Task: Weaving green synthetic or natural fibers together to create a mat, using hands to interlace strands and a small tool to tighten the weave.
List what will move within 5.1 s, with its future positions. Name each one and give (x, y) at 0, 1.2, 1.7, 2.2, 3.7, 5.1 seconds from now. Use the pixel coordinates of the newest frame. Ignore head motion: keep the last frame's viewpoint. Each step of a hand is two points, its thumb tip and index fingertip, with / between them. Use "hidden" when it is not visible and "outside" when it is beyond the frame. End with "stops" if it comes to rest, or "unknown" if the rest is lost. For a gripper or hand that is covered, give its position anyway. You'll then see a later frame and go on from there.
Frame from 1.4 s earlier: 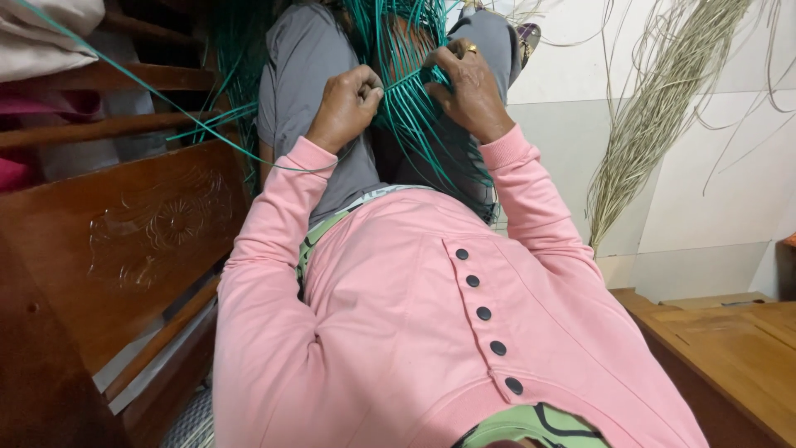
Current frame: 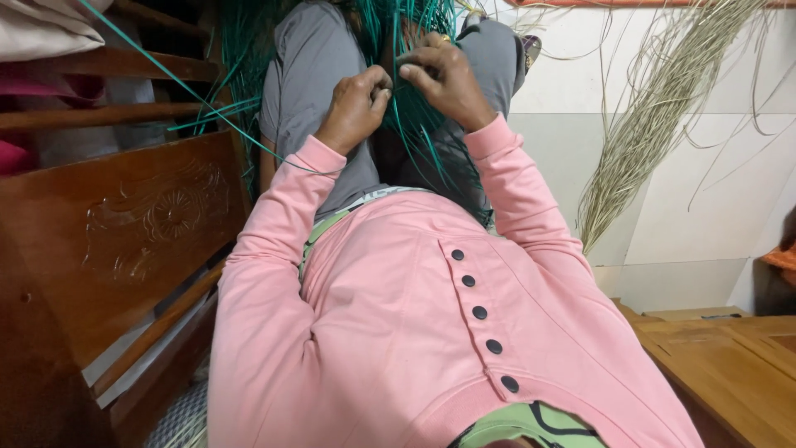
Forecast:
green fiber weaving on a wooden form: (410, 85) (409, 81) (408, 66) (411, 67) (423, 80) (421, 76)
left hand: (385, 94)/(387, 90) (385, 94)/(387, 84) (339, 75)/(340, 77) unknown
right hand: (404, 70)/(400, 63) (395, 85)/(392, 78) (365, 107)/(372, 93) (364, 108)/(375, 100) (432, 112)/(436, 49) (418, 82)/(422, 65)

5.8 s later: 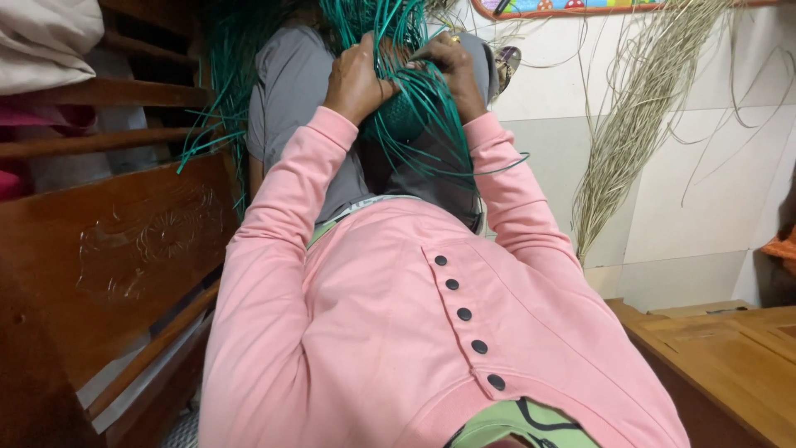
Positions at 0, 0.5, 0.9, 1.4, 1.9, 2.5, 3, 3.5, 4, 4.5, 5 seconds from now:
green fiber weaving on a wooden form: (398, 90) (400, 83) (404, 81) (403, 82) (412, 81) (400, 84) (394, 87) (399, 90) stops
left hand: (402, 80)/(373, 35) (408, 68)/(379, 32) (412, 72)/(411, 47) (423, 41)/(380, 25) (419, 60)/(413, 50) (490, 116)/(499, 78) (378, 82)/(384, 78) (375, 102)/(377, 95) (379, 104)/(384, 89) (383, 102)/(386, 92) (385, 98)/(389, 86)
right hand: (409, 69)/(412, 62) (428, 61)/(426, 51) (436, 55)/(430, 40) (457, 125)/(451, 104) (389, 183)/(403, 114) (433, 65)/(425, 46) (379, 102)/(378, 92) (380, 100)/(382, 88) (381, 97)/(386, 85) (388, 99)/(394, 89) (396, 106)/(395, 90)

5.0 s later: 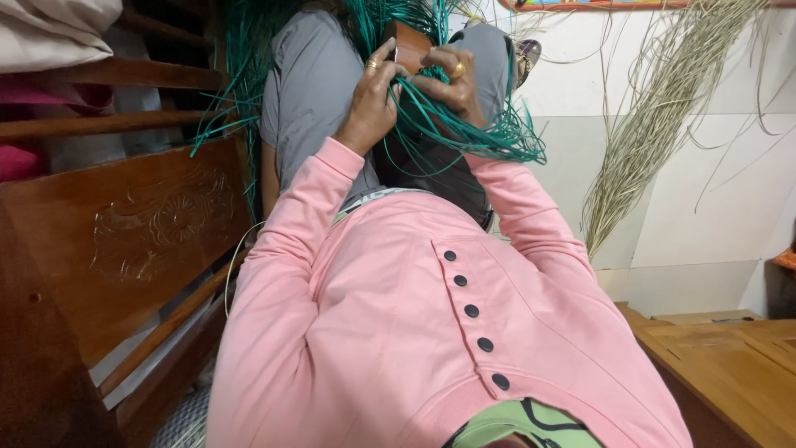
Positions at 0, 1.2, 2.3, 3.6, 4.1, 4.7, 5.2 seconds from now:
left hand: (395, 88)/(400, 76) (396, 90)/(403, 77) (402, 87)/(400, 70) (398, 80)/(408, 68) (407, 80)/(412, 64) (415, 80)/(414, 57) (412, 72)/(416, 59)
right hand: (407, 95)/(407, 79) (405, 97)/(408, 87) (408, 67)/(413, 60) (425, 78)/(427, 70) (421, 62)/(426, 51) (426, 58)/(433, 49) (431, 65)/(434, 58)

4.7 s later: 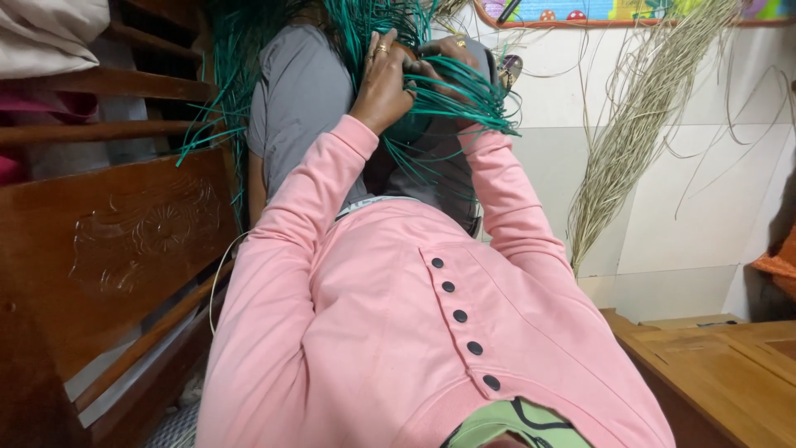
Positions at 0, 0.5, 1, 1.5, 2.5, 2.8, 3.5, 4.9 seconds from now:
left hand: (406, 89)/(405, 67) (403, 81)/(407, 68) (402, 76)/(409, 70) (408, 79)/(408, 64) (402, 71)/(409, 68) (404, 70)/(410, 64) (408, 70)/(403, 64) (412, 63)/(404, 48)
right hand: (417, 67)/(423, 59) (421, 74)/(424, 67) (424, 90)/(428, 76) (424, 70)/(421, 64) (427, 79)/(434, 66) (419, 77)/(422, 62) (428, 80)/(426, 58) (452, 115)/(443, 105)

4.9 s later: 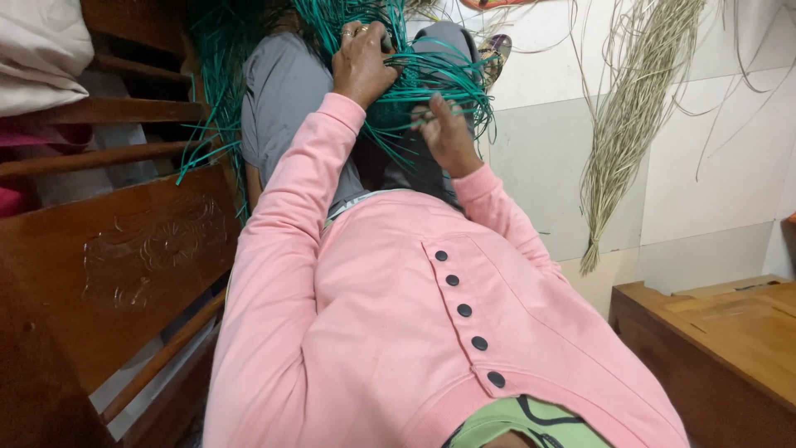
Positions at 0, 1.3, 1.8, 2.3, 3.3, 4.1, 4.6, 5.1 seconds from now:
right hand: (436, 108)/(426, 99) (550, 175)/(540, 174) (570, 209)/(590, 225) (421, 59)/(426, 61) (408, 58)/(415, 57) (313, 112)/(323, 112) (423, 75)/(423, 49) (413, 83)/(412, 51)

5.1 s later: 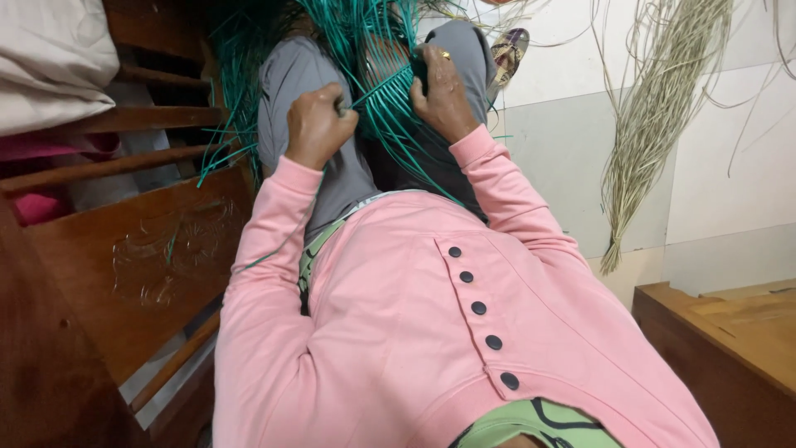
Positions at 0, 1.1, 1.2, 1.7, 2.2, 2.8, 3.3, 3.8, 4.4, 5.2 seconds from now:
green fiber weaving on a wooden form: (391, 87) (380, 87) (381, 88) (384, 82) (380, 85) (387, 83) (385, 73) (385, 76) (387, 77) (402, 99)
left hand: (340, 112)/(336, 112) (360, 95)/(349, 97) (362, 96)/(351, 96) (354, 97)/(355, 90) (356, 102)/(354, 95) (356, 100)/(358, 97) (327, 96)/(329, 97) unknown
right hand: (418, 79)/(417, 48) (389, 89)/(376, 78) (388, 91)/(376, 76) (377, 98)/(364, 86) (363, 85)/(364, 78) (380, 114)/(368, 111) (351, 128)/(346, 107) (354, 131)/(352, 115) (349, 130)/(351, 117) (522, 193)/(514, 180)

